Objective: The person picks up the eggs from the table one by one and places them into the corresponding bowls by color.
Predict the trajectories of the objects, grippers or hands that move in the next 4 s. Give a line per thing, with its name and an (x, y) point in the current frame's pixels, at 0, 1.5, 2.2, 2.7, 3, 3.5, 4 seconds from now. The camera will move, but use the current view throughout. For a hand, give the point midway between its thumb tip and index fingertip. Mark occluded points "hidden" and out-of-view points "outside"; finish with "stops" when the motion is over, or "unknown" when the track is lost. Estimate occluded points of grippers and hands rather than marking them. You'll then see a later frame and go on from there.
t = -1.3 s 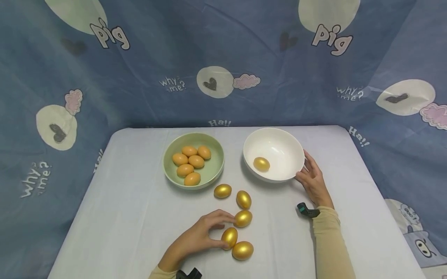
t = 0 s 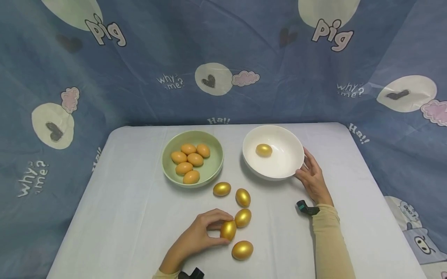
golden egg: (228, 231) (268, 160) (286, 144) (289, 145) (290, 148) (285, 151) (273, 153)
left hand: (226, 230) (263, 160) (283, 144) (285, 146) (284, 148) (280, 150) (278, 148)

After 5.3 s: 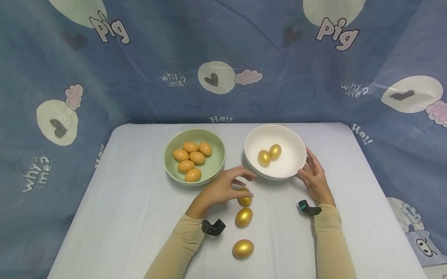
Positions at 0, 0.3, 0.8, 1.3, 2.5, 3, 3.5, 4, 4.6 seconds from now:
golden egg: (244, 217) (244, 217) (244, 217) (246, 219) (247, 208) (253, 190) (260, 170) (270, 155) (282, 146)
left hand: (248, 186) (241, 200) (239, 215) (244, 220) (243, 211) (249, 193) (257, 174) (267, 157) (279, 146)

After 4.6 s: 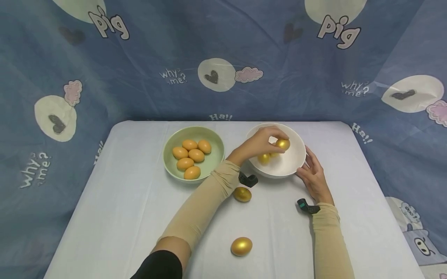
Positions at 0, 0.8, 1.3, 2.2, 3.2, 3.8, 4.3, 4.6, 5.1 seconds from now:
golden egg: (282, 144) (292, 149) (290, 153) (278, 157) stops
left hand: (279, 145) (288, 150) (285, 153) (279, 145) (254, 195) (242, 233) (240, 248) (240, 255) (240, 244)

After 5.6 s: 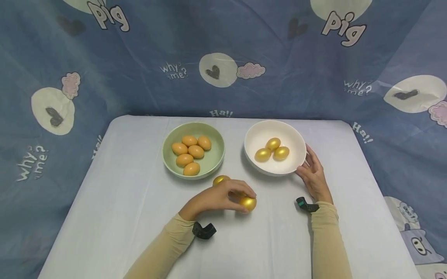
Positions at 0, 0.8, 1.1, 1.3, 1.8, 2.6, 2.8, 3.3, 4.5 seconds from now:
golden egg: (247, 203) (266, 150) (270, 139) (270, 137) (267, 140) stops
left hand: (244, 205) (263, 149) (268, 138) (268, 137) (264, 139) (266, 139) (266, 138) (258, 142) (242, 197)

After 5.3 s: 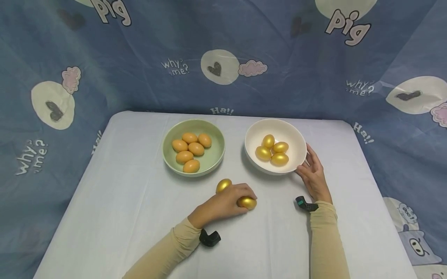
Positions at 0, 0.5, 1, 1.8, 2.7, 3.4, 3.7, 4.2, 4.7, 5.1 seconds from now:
golden egg: (247, 203) (248, 188) (250, 168) (264, 139) (280, 134) (276, 142) stops
left hand: (245, 204) (247, 191) (248, 169) (261, 139) (276, 135) (275, 139) (275, 137) (267, 139) (249, 156) (237, 176)

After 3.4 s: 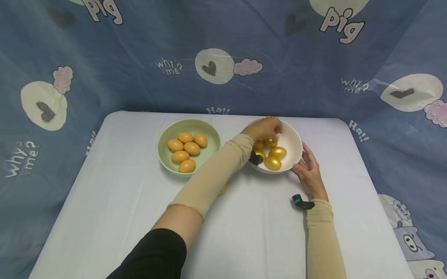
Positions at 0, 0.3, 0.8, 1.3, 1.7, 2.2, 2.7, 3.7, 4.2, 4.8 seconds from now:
golden egg: (223, 188) (223, 188) (223, 188) (223, 188) (223, 188) (219, 188) (219, 189) (238, 162) (256, 142) (268, 130)
left hand: (271, 137) (271, 136) (262, 138) (244, 156) (233, 176) (223, 190) (219, 191) (238, 165) (256, 144) (266, 134)

